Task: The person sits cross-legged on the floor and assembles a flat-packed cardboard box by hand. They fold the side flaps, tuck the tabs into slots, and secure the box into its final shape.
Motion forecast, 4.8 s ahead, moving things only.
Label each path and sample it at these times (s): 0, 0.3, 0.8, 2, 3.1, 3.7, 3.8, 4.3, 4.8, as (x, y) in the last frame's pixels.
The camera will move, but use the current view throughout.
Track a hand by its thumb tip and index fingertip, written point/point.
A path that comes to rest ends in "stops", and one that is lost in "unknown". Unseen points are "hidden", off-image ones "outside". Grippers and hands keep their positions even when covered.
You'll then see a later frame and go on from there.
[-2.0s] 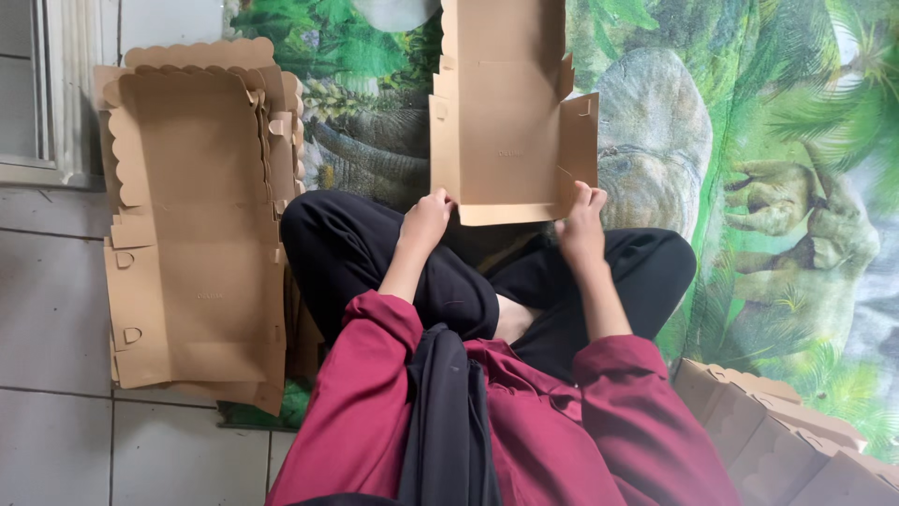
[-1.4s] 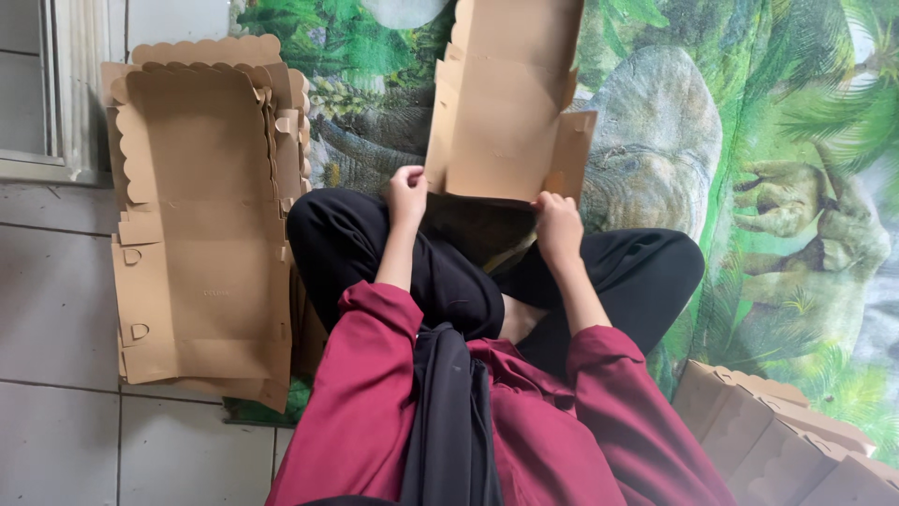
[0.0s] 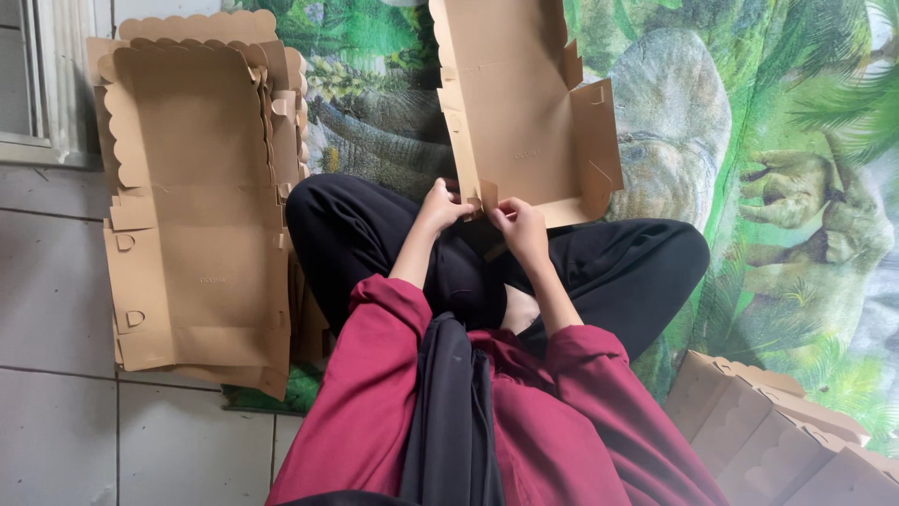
left hand: (477, 209)/(459, 188) (479, 203)/(459, 184) (480, 204)/(462, 186) (470, 201)/(453, 185) (460, 195)/(453, 193) (463, 198)/(453, 198) (461, 198)/(453, 198) (461, 195)/(451, 186) (454, 190)/(452, 182)
right hand: (492, 212)/(495, 209) (485, 197)/(484, 196) (485, 201)/(485, 197) (476, 199)/(479, 193) (467, 193)/(467, 191) (466, 188)/(468, 185) (462, 189)/(464, 185) stops

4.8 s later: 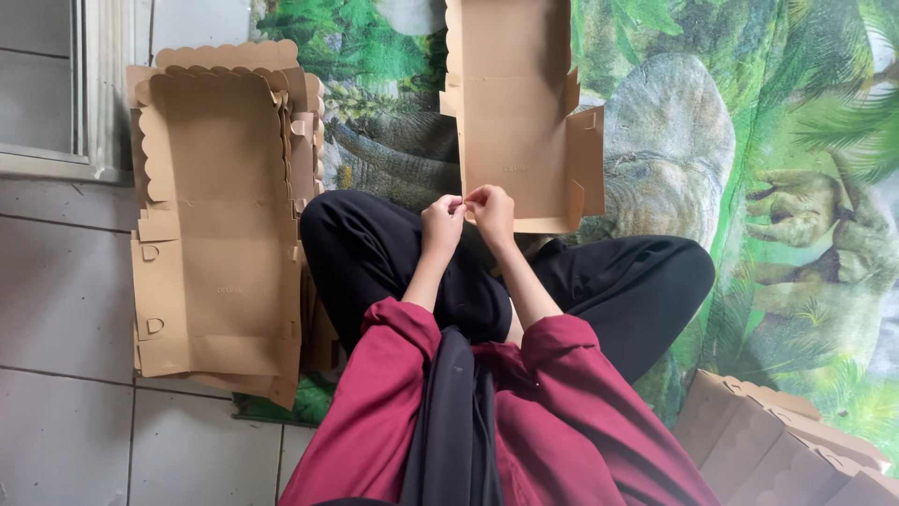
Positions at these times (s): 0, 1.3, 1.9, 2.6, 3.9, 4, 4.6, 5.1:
left hand: (462, 206)/(460, 197) (565, 250)/(552, 228) (548, 225)/(548, 225) (543, 230)/(541, 228) (531, 225)/(528, 220) stops
right hand: (467, 204)/(468, 199) (566, 217)/(575, 211) (554, 225)/(565, 216) (537, 232)/(550, 221) (544, 228)/(550, 217) (545, 227)/(551, 219) (543, 228)/(547, 219) (535, 236)/(546, 235)

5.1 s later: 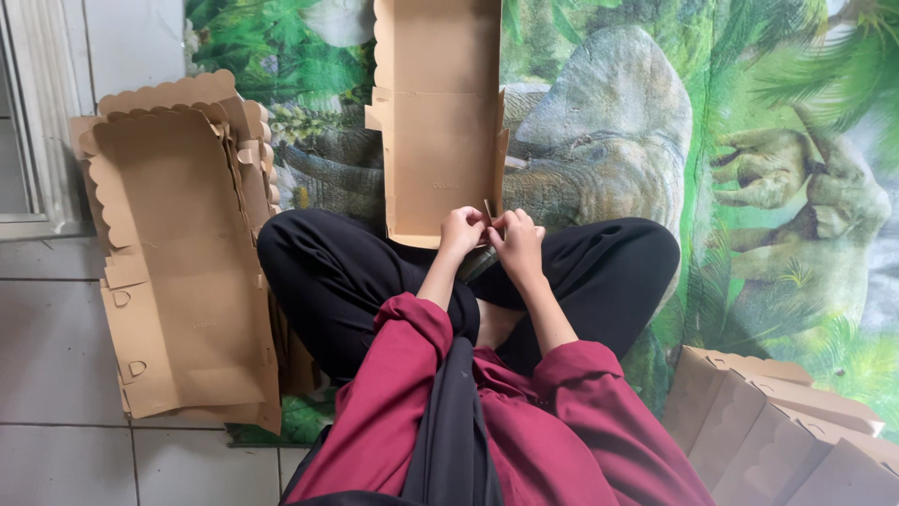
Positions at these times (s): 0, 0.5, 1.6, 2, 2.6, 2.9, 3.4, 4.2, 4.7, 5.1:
brown cardboard box with scalloped lid: (442, 108) (442, 105) (452, 115) (441, 117) (452, 109) (464, 115) (473, 122) (462, 148) stops
left hand: (483, 223)/(482, 216) (486, 223)/(486, 220) (310, 208)/(312, 202) (395, 193)/(381, 181) (404, 214)/(403, 175) (401, 226)/(405, 188) (406, 234)/(401, 190) (405, 174)/(393, 173) stops
right hand: (487, 232)/(497, 230) (500, 227)/(510, 228) (519, 226)/(531, 225) (477, 159)/(484, 157) (401, 110)/(405, 105) (422, 125)/(425, 111) (437, 142)/(437, 130) (405, 178)/(406, 174) (406, 181)/(407, 175) (396, 179)/(397, 182)

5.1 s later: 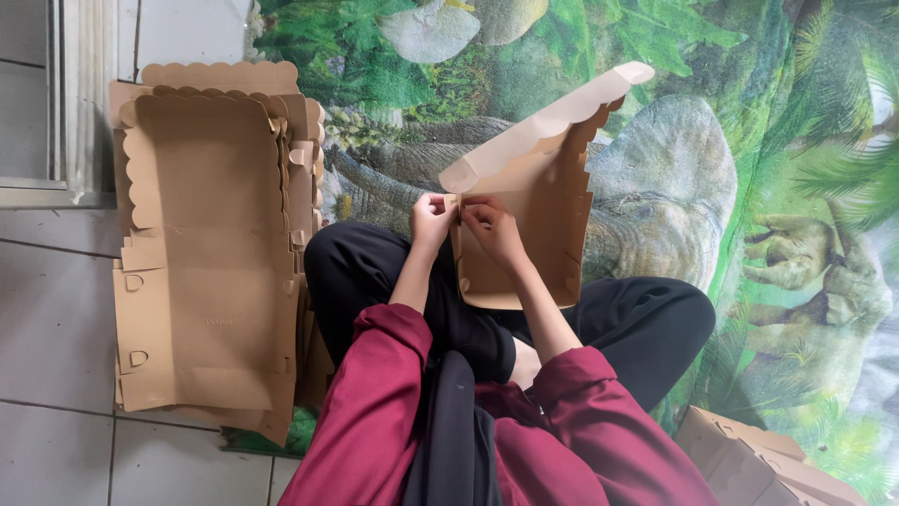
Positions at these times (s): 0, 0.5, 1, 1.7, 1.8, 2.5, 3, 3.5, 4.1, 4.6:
brown cardboard box with scalloped lid: (528, 193) (528, 191) (526, 191) (526, 191) (524, 195) (549, 194) (546, 187) (537, 187) (520, 185) (525, 191)
left hand: (459, 207)/(449, 200) (462, 202)/(454, 202) (461, 199)/(455, 197) (460, 207)/(447, 213) (455, 208)/(445, 210) (479, 196)/(466, 183) (474, 195)/(466, 192) (478, 202)/(468, 192) (460, 194)/(460, 203) (452, 199)/(450, 214)
right hand: (465, 215)/(465, 217) (466, 206)/(465, 197) (461, 205)/(462, 198) (465, 211)/(466, 211) (459, 211)/(461, 212) (484, 190)/(483, 188) (487, 182)/(485, 185) (476, 194)/(471, 194) (545, 200)/(537, 209) (587, 171)/(596, 155)

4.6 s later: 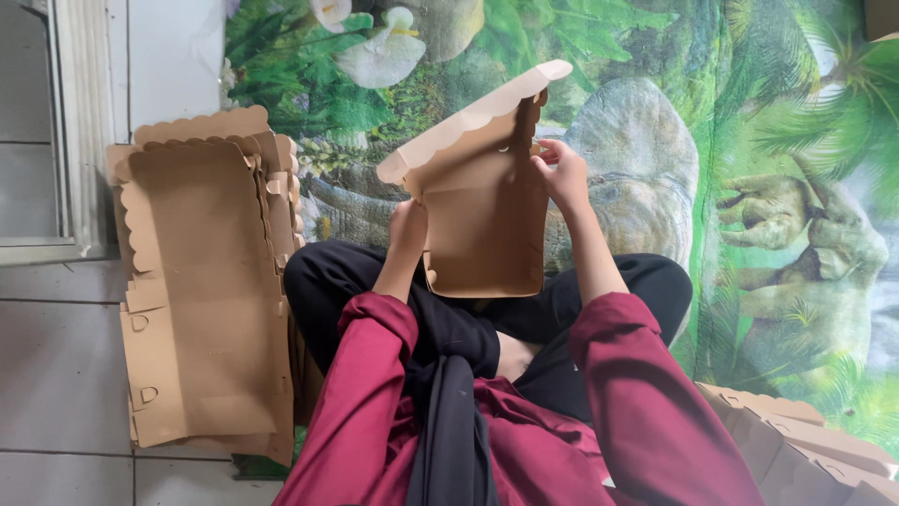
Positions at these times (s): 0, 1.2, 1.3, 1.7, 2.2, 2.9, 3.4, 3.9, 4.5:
brown cardboard box with scalloped lid: (482, 188) (478, 190) (480, 192) (479, 191) (479, 200) (477, 199) (476, 208) stops
left hand: (418, 207)/(419, 221) (422, 206)/(420, 223) (423, 205)/(421, 222) (421, 204)/(420, 223) (432, 219)/(421, 228) (526, 193)/(516, 195) (520, 199)/(519, 198) stops
right hand: (533, 159)/(540, 143) (520, 168)/(533, 158) (523, 199)/(527, 164) (533, 166)/(540, 161) (530, 194)/(534, 194) (529, 210)/(531, 210) (535, 195)/(543, 185) (523, 200)/(538, 183) (518, 200)/(527, 191)

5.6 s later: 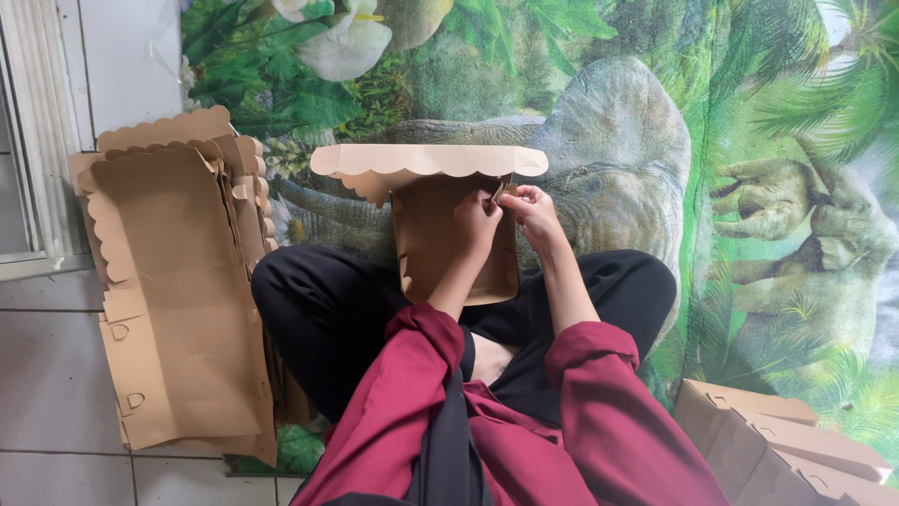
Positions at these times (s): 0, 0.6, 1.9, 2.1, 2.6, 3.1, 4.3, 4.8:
left hand: (490, 204)/(490, 199) (494, 206)/(495, 205) (493, 192)/(493, 191) (499, 192)/(493, 189) (498, 195)/(495, 190) (497, 198)/(496, 195) (492, 243)/(491, 237) (412, 293)/(413, 283)
right hand: (498, 197)/(512, 190) (496, 197)/(507, 194) (503, 194)/(509, 195) (502, 193)/(508, 193) (505, 204)/(513, 207) (509, 198)/(517, 195) (502, 202)/(510, 210) (501, 205)/(505, 210)

